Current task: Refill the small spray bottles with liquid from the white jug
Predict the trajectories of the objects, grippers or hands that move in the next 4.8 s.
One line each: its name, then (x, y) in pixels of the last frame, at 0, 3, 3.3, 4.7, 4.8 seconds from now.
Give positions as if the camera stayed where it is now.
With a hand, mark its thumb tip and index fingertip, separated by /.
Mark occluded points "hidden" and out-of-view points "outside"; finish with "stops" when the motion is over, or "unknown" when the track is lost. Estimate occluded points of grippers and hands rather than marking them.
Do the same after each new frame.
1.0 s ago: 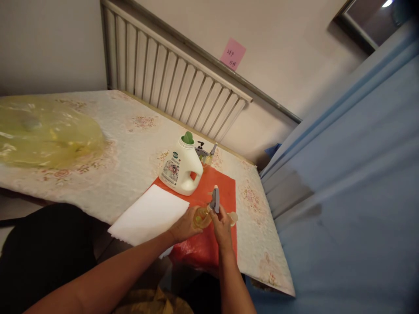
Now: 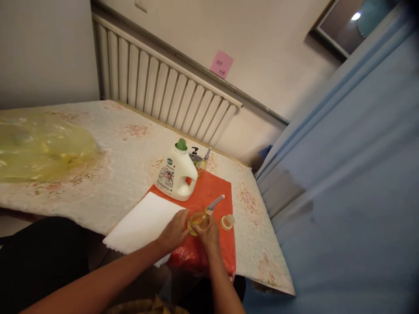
yellow spray bottle: (198, 223) (228, 180) stops
grey spray head with peach trigger: (215, 203) (237, 167) stops
clear pink spray bottle: hidden (190, 168) (190, 168) (205, 174) (207, 180)
grey spray head with green trigger: (196, 158) (196, 158) (196, 158) (215, 163) (221, 169)
left hand: (188, 226)/(190, 211) (168, 220)/(172, 214) (167, 219)/(172, 214) (165, 220)/(172, 217) (166, 218)/(172, 218)
right hand: (196, 224)/(203, 213) (232, 181)/(234, 180) (205, 178)/(206, 173) (200, 176)/(205, 169) (206, 182)/(211, 176)

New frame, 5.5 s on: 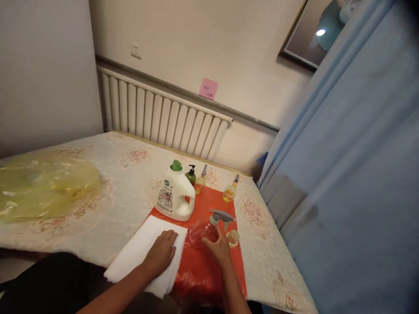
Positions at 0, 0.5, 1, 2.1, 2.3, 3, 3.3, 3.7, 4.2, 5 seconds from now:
clear pink spray bottle: (202, 233) (194, 245) (193, 245) (191, 256) stops
grey spray head with green trigger: (221, 215) (212, 224) (209, 219) (210, 229) (208, 230) (204, 235) stops
left hand: (172, 246)/(178, 238) (190, 263)/(187, 228) (189, 260)/(185, 230) (192, 275)/(191, 238) (192, 275)/(191, 238) (193, 270)/(193, 239) (196, 259)/(199, 241) (197, 260)/(199, 238) (196, 260)/(199, 242) (196, 260)/(199, 244)
right hand: (204, 237)/(210, 223) (195, 253)/(199, 234) (196, 246)/(204, 227) (201, 235)/(199, 235) (200, 237)/(199, 236) (195, 243)/(196, 240) (195, 245)/(196, 241) (197, 244)/(196, 236) (196, 245)/(196, 241) (196, 249)/(199, 238)

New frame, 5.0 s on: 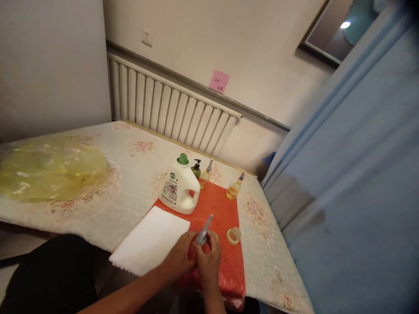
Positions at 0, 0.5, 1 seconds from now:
grey spray head with green trigger: (206, 229) (209, 228) (228, 225)
left hand: (198, 254)/(202, 238) (199, 259)/(201, 235) (191, 270)/(193, 233)
right hand: (198, 243)/(202, 232) (203, 237)/(204, 231) (220, 234)/(222, 228)

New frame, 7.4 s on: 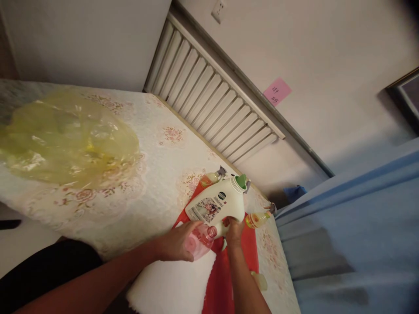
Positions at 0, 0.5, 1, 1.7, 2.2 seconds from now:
clear pink spray bottle: (200, 240) (203, 240) (202, 230) (202, 216) (202, 216)
white jug with green spout: (218, 203) (214, 193) (241, 191) (262, 253) (259, 261)
right hand: (229, 218)/(229, 222) (228, 199)/(230, 203) (258, 197)/(261, 200) (282, 245)/(284, 249) (273, 249)/(274, 252)

